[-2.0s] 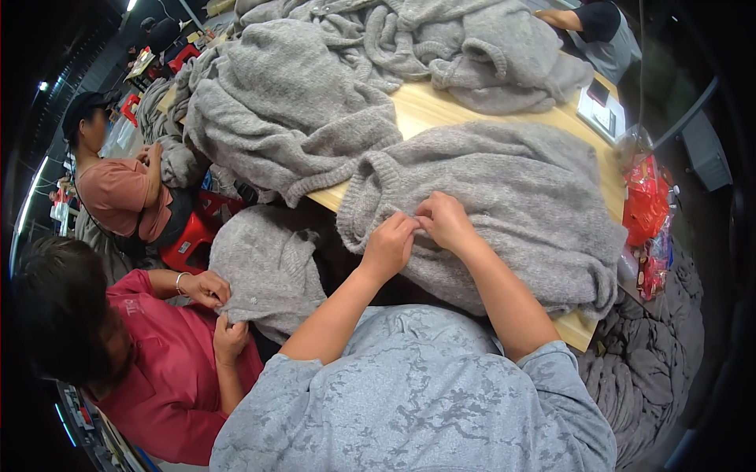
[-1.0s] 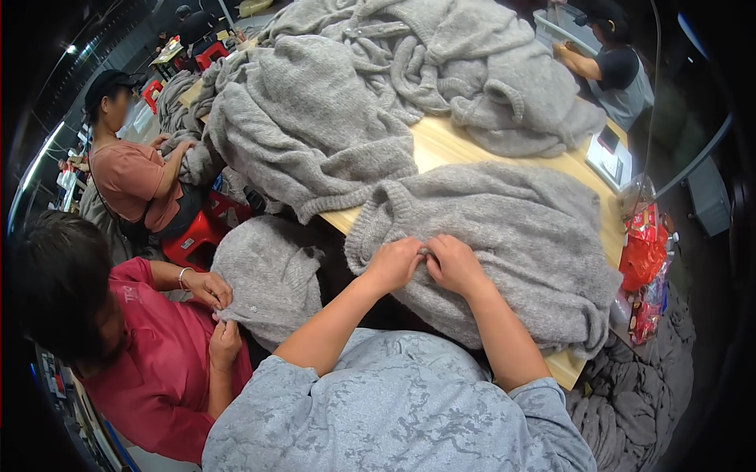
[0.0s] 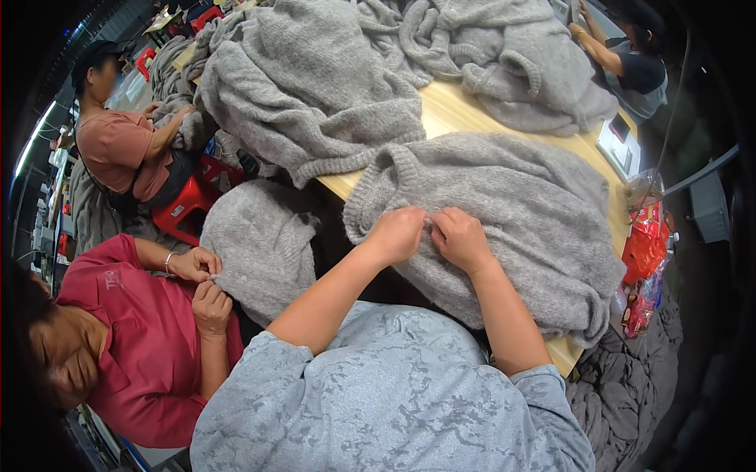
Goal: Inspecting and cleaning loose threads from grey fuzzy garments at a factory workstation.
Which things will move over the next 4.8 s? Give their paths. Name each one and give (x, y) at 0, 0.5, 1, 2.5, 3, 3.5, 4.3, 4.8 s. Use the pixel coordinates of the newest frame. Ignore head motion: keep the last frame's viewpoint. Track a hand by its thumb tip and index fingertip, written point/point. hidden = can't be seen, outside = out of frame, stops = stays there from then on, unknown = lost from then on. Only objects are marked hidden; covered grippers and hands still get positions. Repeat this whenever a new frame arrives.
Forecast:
left hand: (419, 222)/(422, 218) (420, 224)/(421, 226) (422, 225)/(423, 225) (448, 235)/(443, 235) (450, 242)/(449, 234) (445, 250)/(451, 241) (453, 240)/(457, 230) (451, 238)/(451, 230)
right hand: (437, 228)/(434, 220) (438, 224)/(436, 224) (431, 221)/(434, 227) (457, 244)/(462, 236) (461, 248)/(463, 239) (470, 227)/(469, 224) (462, 234)/(462, 237) (464, 237)/(464, 233)

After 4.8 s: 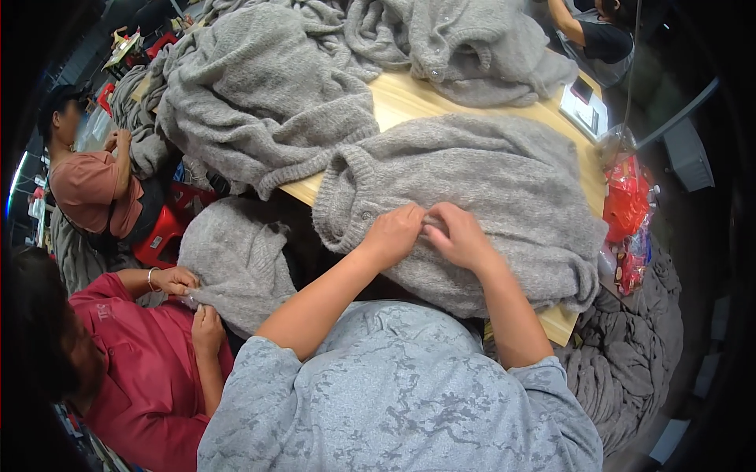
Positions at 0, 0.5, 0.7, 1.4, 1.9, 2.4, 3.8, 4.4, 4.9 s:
grey fuzzy knit cardigan: (467, 201) (469, 202) (468, 201) (467, 201) (467, 202) (464, 204) (468, 208) (445, 196) (440, 195)
left hand: (419, 226)/(419, 217) (416, 223)/(418, 214) (414, 222)/(418, 213) (413, 221)/(418, 216) (415, 227)/(418, 228) (413, 223)/(409, 220) (451, 248)/(446, 241) (460, 236)/(461, 229) (461, 225)/(460, 221)
right hand: (431, 222)/(431, 218) (432, 222)/(433, 218) (434, 222)/(434, 217) (431, 225)/(431, 221) (435, 229)/(432, 223) (447, 233)/(455, 228) (465, 243)/(468, 239) (474, 223)/(472, 222) (479, 210)/(476, 214)

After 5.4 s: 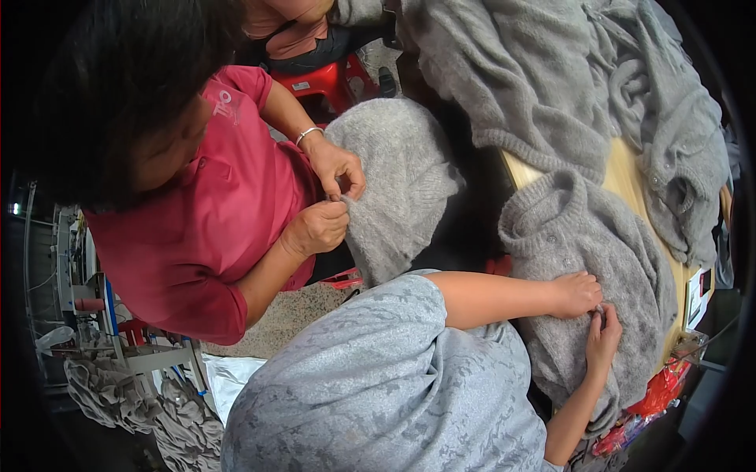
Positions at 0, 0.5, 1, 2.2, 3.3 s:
grey fuzzy knit cardigan: (593, 267) (598, 274) (597, 288) (604, 292) (607, 293)
left hand: (590, 308)/(588, 303) (587, 304)/(585, 302) (582, 296)/(585, 296) stops
right hand: (599, 312)/(598, 306) (598, 312)/(596, 310) (588, 310)/(587, 307) (586, 310)/(581, 309) (582, 299)/(579, 308)

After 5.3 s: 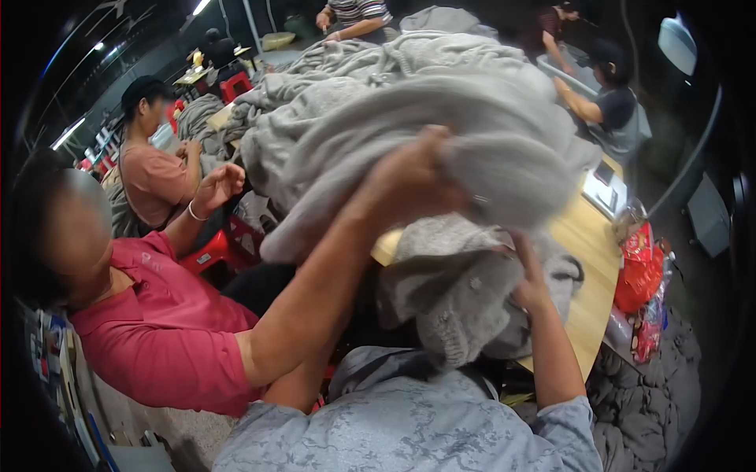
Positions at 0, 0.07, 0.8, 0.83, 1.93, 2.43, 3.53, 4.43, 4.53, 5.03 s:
grey fuzzy knit cardigan: (472, 289) (464, 301) (501, 287) (502, 290) (653, 303) hidden hidden hidden hidden hidden
grey fuzzy knit cardigan: hidden hidden hidden hidden hidden hidden (320, 148) (437, 208) (403, 210) (381, 202)
left hand: (398, 263)/(371, 237) (460, 214)/(476, 235) (436, 313)/(440, 285) (430, 307)/(435, 285) (436, 239)/(433, 194) (453, 282)/(466, 264) (336, 139)/(333, 130) (503, 320)/(515, 314) (473, 321)/(491, 312) (440, 219)/(442, 204)
right hand: (494, 270)/(494, 243) (505, 255)/(506, 233) (505, 328)/(528, 277) (494, 336)/(512, 289) unknown

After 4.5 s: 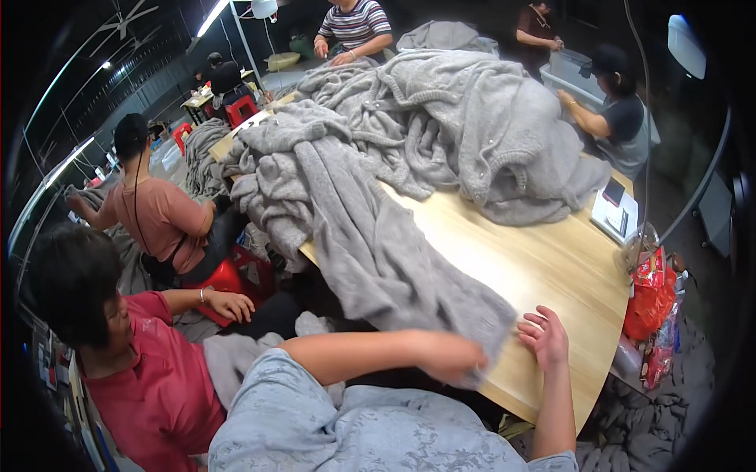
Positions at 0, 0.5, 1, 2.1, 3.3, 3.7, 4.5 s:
grey fuzzy knit cardigan: (390, 260) (369, 248) (437, 213) (509, 280) (542, 346) (602, 286) (568, 262)
left hand: (461, 374)/(481, 364) (431, 264)/(434, 247) (455, 283)/(463, 246) outside (504, 388)/(509, 385) (486, 154)/(484, 142) (429, 127)/(438, 118)
right hand: (548, 312)/(535, 308) (472, 301)/(467, 294) (579, 150)/(570, 149) (567, 316)/(549, 278) (640, 439)/(631, 411) unknown

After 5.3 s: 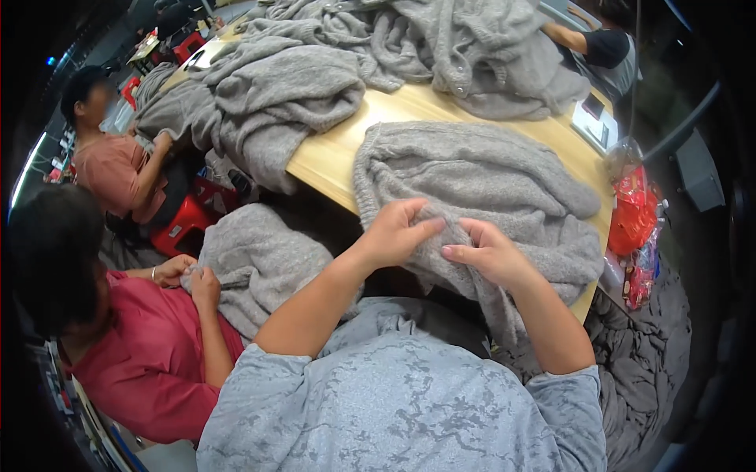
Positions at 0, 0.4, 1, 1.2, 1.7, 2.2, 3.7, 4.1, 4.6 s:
grey fuzzy knit cardigan: (478, 212) (461, 200) (479, 213) (477, 211) (471, 215) (473, 209) (468, 212) (466, 211) (475, 208)
left hand: (436, 220)/(440, 216) (318, 154)/(325, 149) (390, 184)/(382, 181) (392, 180)/(385, 178) (394, 185)/(389, 182) (364, 189)/(367, 182) (381, 210)/(384, 202) (370, 152)/(358, 143) (352, 131)/(357, 121)
right hand: (447, 258)/(442, 242) (594, 301)/(592, 288) (515, 378)/(493, 367) (549, 405)/(535, 400) (528, 396)/(507, 391) (574, 243)/(580, 230) (469, 170)/(473, 156) (501, 148)/(506, 136) (594, 160)/(591, 150)

